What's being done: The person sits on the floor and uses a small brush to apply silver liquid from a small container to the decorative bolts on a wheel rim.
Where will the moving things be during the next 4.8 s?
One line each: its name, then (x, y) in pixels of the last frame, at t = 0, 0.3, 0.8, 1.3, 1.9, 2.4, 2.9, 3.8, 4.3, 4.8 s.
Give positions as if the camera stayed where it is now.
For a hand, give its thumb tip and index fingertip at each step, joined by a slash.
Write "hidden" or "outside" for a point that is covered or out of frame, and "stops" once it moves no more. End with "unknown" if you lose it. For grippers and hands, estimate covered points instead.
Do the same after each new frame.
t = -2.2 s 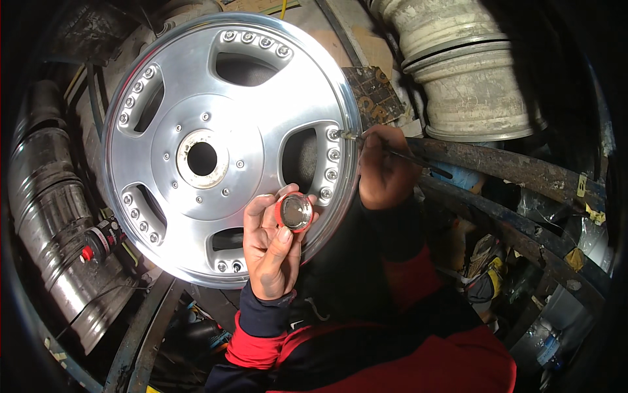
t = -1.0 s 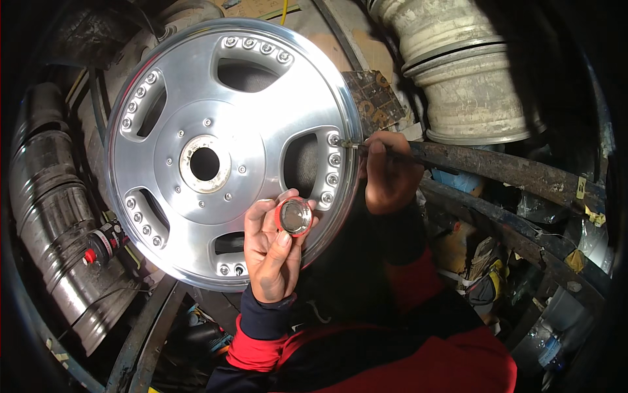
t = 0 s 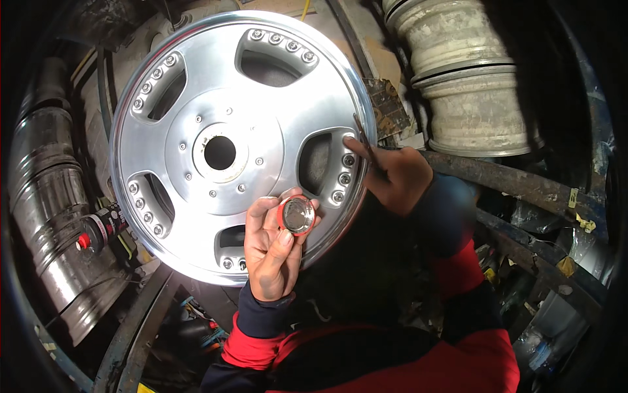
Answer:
small red cap of silver paint: (296, 214) (296, 216) (310, 221) (318, 219) (314, 216) (314, 216) (314, 216) (311, 223) (281, 225) (159, 267)
thin paintbrush: (372, 157) (418, 171) (403, 201) (424, 181) (410, 150) (410, 149) (416, 150) (432, 160) (421, 138) (349, 76)
left hand: (289, 233)/(273, 195) (287, 236)/(271, 198) (302, 240)/(285, 200) (309, 238)/(294, 200) (306, 235)/(291, 198) unknown
right hand: (376, 171)/(355, 139) (412, 185)/(382, 167) (404, 227)/(386, 203) (429, 170)/(412, 173) (381, 142)/(381, 139) (382, 141)/(383, 137) (391, 138)/(389, 138) (433, 154)/(426, 148) (422, 131)/(411, 125) (346, 54)/(340, 57)

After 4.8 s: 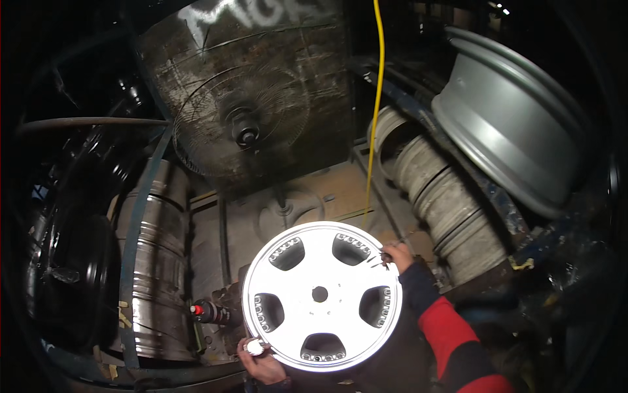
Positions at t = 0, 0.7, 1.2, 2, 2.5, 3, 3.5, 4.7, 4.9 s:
small red cap of silver paint: (255, 347) (249, 339) (239, 276) (238, 313) (231, 317) (324, 388) (324, 388) (329, 385) (333, 380)
thin paintbrush: (389, 259) (398, 246) (403, 323) (401, 310) (404, 338) (377, 381) outside (363, 390) (381, 375)
left hand: (244, 351)/(247, 339) (236, 339)/(243, 330) (225, 273)/(237, 269) (226, 311)/(239, 302) (219, 315)/(230, 306) (305, 388)/(320, 373) outside/(319, 376) (326, 392)/(324, 375) (329, 387)/(328, 371)
right hand: (386, 247)/(383, 249) (390, 245)/(386, 248) (404, 314)/(399, 315) (401, 296)/(398, 303) (400, 337)/(397, 339) (362, 385)/(360, 380) (350, 392)/(347, 390) (355, 388)/(348, 384) (364, 378)/(361, 375)

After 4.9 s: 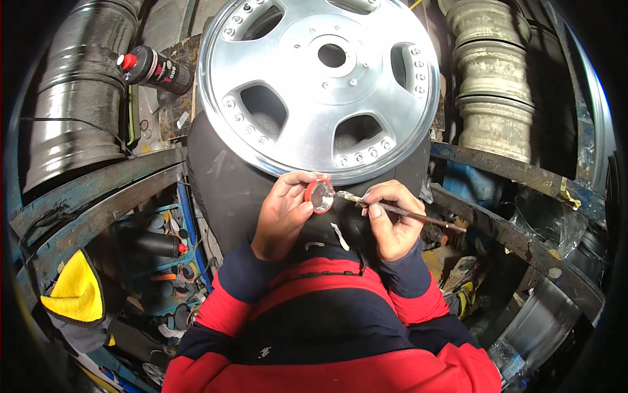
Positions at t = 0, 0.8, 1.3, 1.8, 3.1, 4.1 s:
thin paintbrush: (400, 211) (398, 183) (390, 185) stops
left hand: (312, 206)/(312, 177) (300, 195)/(307, 173) (297, 195)/(306, 172) stops
right hand: (372, 207)/(369, 200) (374, 174)/(373, 172) stops

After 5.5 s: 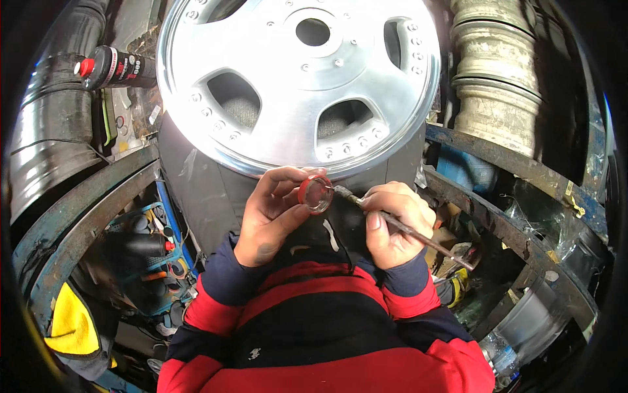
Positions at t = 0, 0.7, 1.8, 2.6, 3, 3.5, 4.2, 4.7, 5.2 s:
thin paintbrush: (404, 228) (392, 237) (403, 173) (403, 215) (389, 224) (423, 167) (412, 169) (411, 170) (415, 167)
right hand: (371, 210)/(370, 201) (363, 215)/(361, 209) (378, 162)/(379, 157) (369, 201)/(370, 195) (359, 204)/(357, 198) (398, 156)/(396, 154) (388, 154)/(389, 150) stops

